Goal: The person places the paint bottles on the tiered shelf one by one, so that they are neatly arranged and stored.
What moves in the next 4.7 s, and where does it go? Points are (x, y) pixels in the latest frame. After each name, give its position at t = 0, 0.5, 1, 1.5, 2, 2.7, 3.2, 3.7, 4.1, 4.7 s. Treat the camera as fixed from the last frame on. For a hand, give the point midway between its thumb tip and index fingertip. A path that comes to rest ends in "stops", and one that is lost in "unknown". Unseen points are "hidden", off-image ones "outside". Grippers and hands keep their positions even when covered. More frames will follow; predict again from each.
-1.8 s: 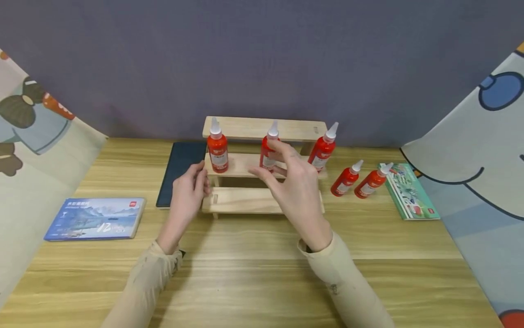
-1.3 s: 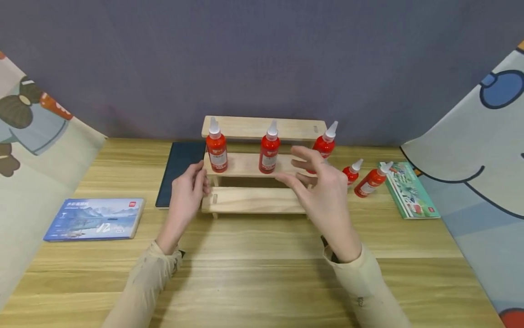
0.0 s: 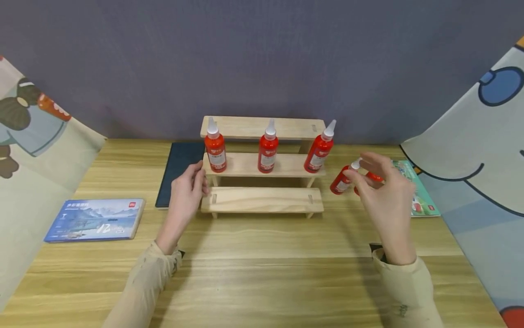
right hand: (356, 163) (362, 164) (361, 167) (357, 170) (353, 171) (351, 172) stops

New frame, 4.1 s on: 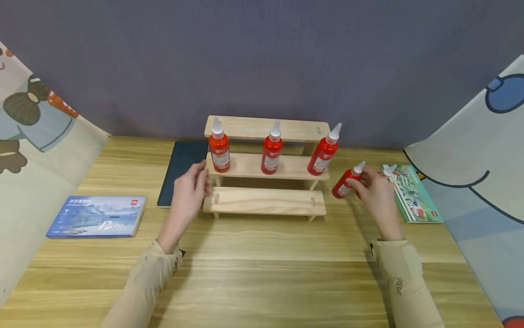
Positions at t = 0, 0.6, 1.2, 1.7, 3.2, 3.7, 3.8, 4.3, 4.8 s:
red paint bottle with white nozzle cap: (347, 182) (348, 183) (348, 184) (347, 183) (324, 191) stops
right hand: (356, 177) (357, 178) (358, 179) (356, 178) (332, 185) (329, 187) (329, 187) (338, 179) (359, 175)

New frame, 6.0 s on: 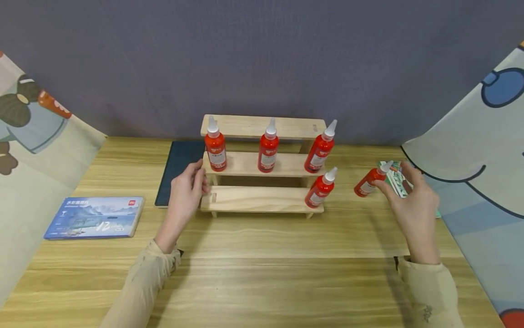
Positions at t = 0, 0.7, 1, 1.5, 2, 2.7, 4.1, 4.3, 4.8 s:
right hand: (394, 172) (387, 177) (383, 176) (381, 177) (379, 175) (381, 175) (386, 174) stops

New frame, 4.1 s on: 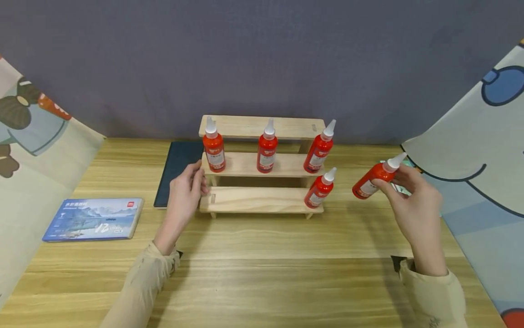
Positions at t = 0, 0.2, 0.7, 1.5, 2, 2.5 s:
orange-red paint bottle with white nozzle cap: (375, 179) (374, 179) (373, 182) (335, 188) (308, 187) (281, 189)
right hand: (385, 174) (385, 174) (386, 175) (343, 183) (314, 183) (285, 186)

